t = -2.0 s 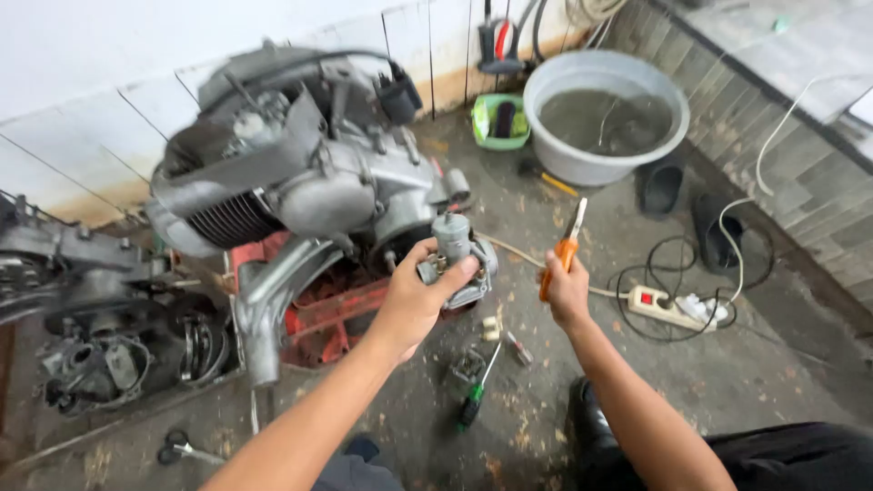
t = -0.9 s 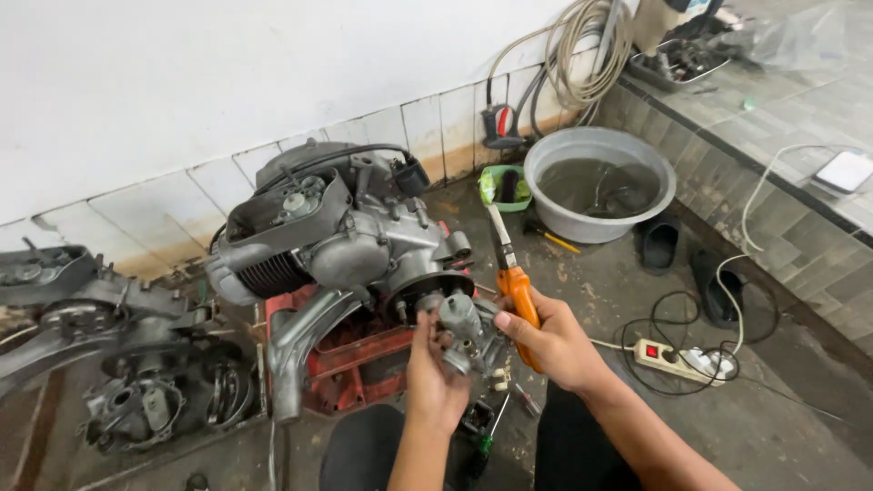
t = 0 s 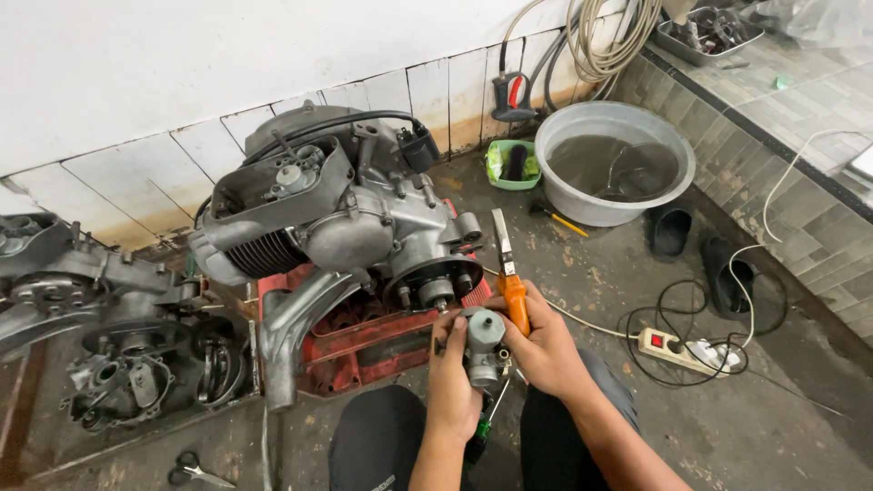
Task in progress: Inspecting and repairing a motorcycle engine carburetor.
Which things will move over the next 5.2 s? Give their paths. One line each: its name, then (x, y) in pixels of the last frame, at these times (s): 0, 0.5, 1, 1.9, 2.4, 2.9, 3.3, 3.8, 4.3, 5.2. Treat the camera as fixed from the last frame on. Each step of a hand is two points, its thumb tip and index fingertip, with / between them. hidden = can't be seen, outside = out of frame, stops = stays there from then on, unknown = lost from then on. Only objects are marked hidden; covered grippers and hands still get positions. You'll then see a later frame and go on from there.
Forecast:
silver metal carburetor: (483, 346) (461, 336) (435, 335) (428, 338) (426, 339) (428, 341) (433, 342) (439, 342) (444, 343) (445, 323)
orange-handled pliers: (511, 282) (533, 277) (509, 333) (494, 362) (490, 362) (495, 362) (488, 369) (497, 377) (507, 379) (597, 293)
small brass choke plunger: (503, 355) (480, 337) (459, 338) hidden hidden hidden hidden hidden hidden hidden
left hand: (457, 325)/(470, 315) (435, 321)/(445, 305) (405, 324)/(419, 304) (398, 333)/(402, 311) (395, 335)/(396, 313) (399, 336)/(399, 313) (397, 334)/(400, 318) (413, 328)/(415, 314) (418, 328)/(421, 315) (419, 318)/(433, 319)
right hand: (494, 324)/(484, 311) (528, 321)/(520, 311) (544, 364)/(530, 326) (534, 371)/(519, 339) (538, 375)/(515, 338) (532, 374)/(519, 340) (520, 353)/(518, 303) (516, 364)/(521, 328) (517, 366)/(523, 333) (608, 332)/(574, 297)

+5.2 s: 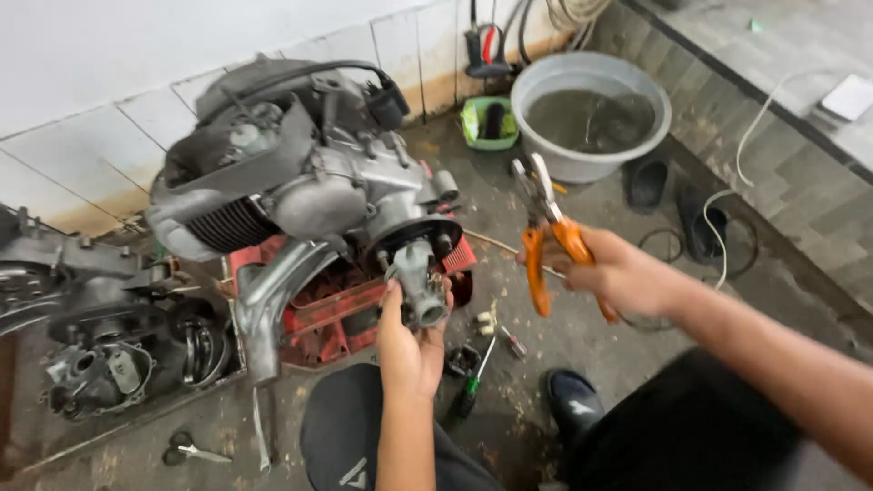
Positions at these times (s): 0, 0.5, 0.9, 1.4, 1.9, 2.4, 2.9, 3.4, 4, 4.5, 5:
silver metal carburetor: (419, 282) (444, 293) (434, 306) (441, 299) (446, 298) (447, 296) (447, 296) (450, 294) (453, 294) stops
orange-handled pliers: (554, 232) (530, 291) (525, 311) (488, 301) stops
left hand: (392, 279)/(407, 279) (418, 289)/(437, 273) (412, 304)/(421, 288) (419, 302)/(417, 279) (425, 301)/(419, 278) (428, 298)/(420, 279) (427, 299)/(422, 280) (431, 296)/(425, 279) (435, 296)/(426, 280) (438, 296)/(433, 281) (441, 298)/(438, 285)
right hand: (579, 281)/(546, 248) (526, 309)/(536, 294) (530, 328)/(532, 314) (481, 261)/(474, 256) (468, 302)/(481, 289) (470, 293)/(483, 290) (476, 296)/(479, 288) (469, 293)/(491, 290) (473, 292)/(489, 286) (475, 294)/(495, 286) (484, 294)/(493, 287)

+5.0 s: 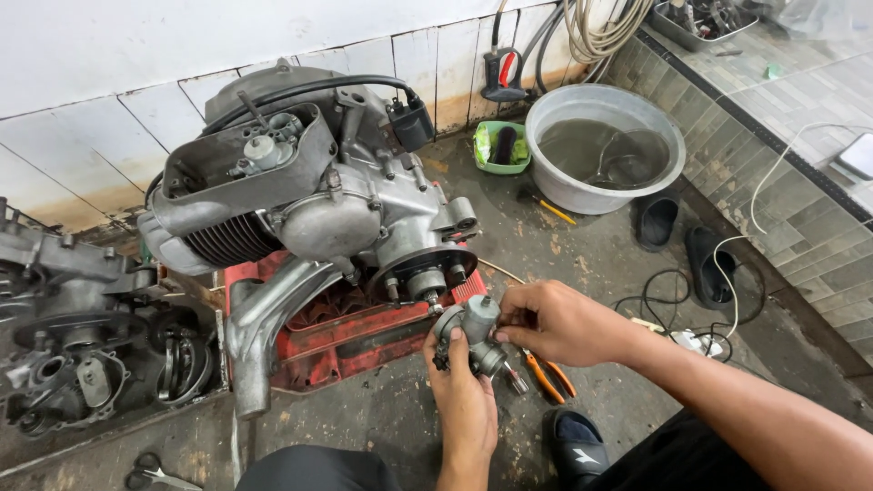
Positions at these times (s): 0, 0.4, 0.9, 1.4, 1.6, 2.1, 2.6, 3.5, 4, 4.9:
left hand: (456, 338)/(451, 321) (464, 342)/(462, 327) (469, 344)/(467, 329) (467, 343)/(462, 328) (464, 340)/(459, 324) (460, 339)/(458, 321) (457, 338)/(455, 320) stops
right hand: (505, 339)/(516, 332) (510, 343)/(534, 340) (514, 341)/(530, 339) (512, 340)/(528, 335) (514, 341)/(525, 336) (511, 344)/(525, 336) (510, 344)/(520, 335) (504, 344)/(514, 335) stops

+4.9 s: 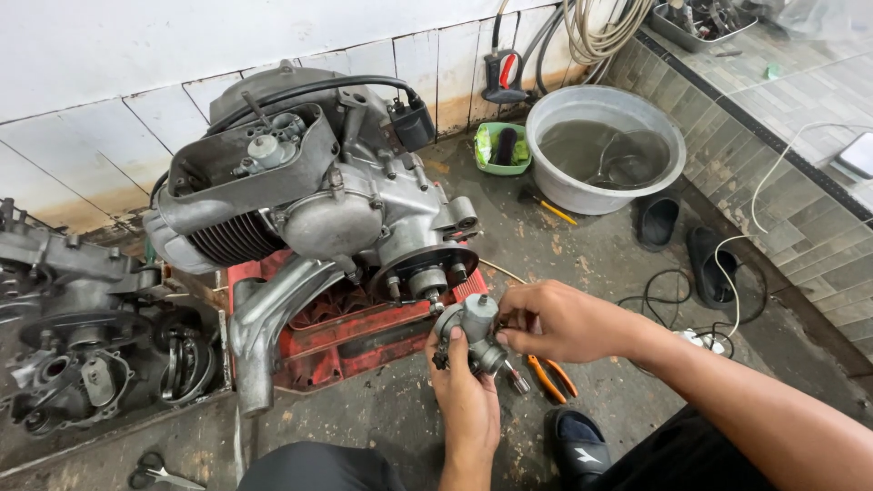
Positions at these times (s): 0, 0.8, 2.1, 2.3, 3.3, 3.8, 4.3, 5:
right hand: (509, 341)/(510, 332) (503, 335)/(512, 329) (497, 338)/(513, 330) (507, 340)/(510, 331) (503, 341)/(510, 332) (504, 334)/(498, 332) (504, 333)/(493, 328) (490, 350)/(494, 318)

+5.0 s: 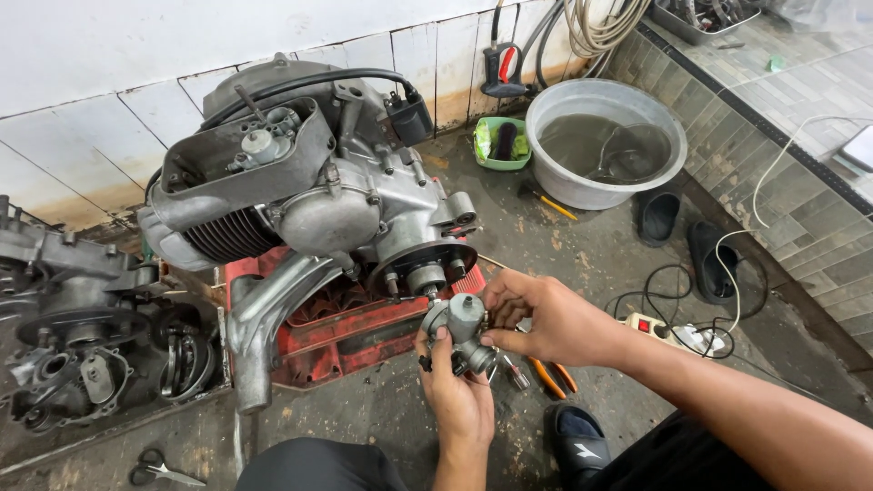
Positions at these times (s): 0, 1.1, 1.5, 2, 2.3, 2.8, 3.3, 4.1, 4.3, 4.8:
silver metal carburetor: (461, 334) (458, 336) (456, 345) (459, 348) (468, 348) (493, 368) (505, 371) stops
small brass choke plunger: (487, 323) (495, 312) (498, 310) (499, 293) (497, 288) (497, 280) (499, 282) (488, 297) stops
left hand: (442, 337)/(440, 314) (439, 341)/(433, 309) (427, 343)/(434, 303) (430, 342)/(443, 303) (440, 337)/(457, 301) (474, 352)/(483, 304) (488, 359)/(487, 299) (498, 369)/(477, 298) stops
right hand: (488, 347)/(492, 315) (497, 334)/(497, 307) (500, 332)/(494, 302) (503, 308)/(495, 279) (505, 302)/(492, 275) (502, 294)/(493, 269) (501, 293)/(514, 278) (501, 307)/(488, 280) (501, 314)/(474, 284) (499, 317)/(484, 299)

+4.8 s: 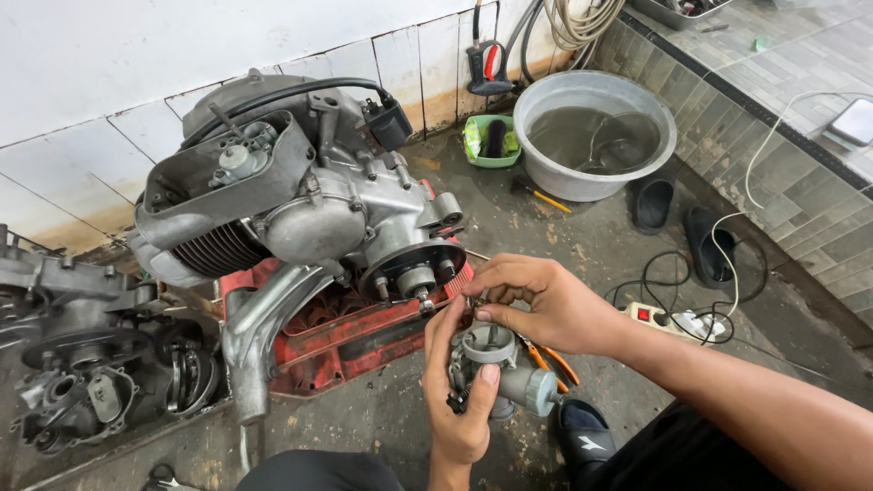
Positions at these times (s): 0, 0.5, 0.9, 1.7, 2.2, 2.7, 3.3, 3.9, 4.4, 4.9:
left hand: (490, 371)/(463, 301) (498, 374)/(464, 301) (505, 374)/(467, 303) (508, 372)/(466, 301) (510, 376)/(467, 301) (511, 374)/(468, 304) (513, 376)/(466, 301) (513, 376)/(463, 300) (516, 381)/(469, 302) (519, 381)/(465, 299)
right hand: (486, 317)/(470, 300) (483, 315)/(473, 299) (482, 310)/(477, 298) (488, 311)/(482, 295) (490, 312)/(485, 292) (491, 310)/(483, 292) (492, 315)/(486, 295) (489, 320)/(486, 304) (493, 326)/(491, 311) (487, 326)/(495, 310)

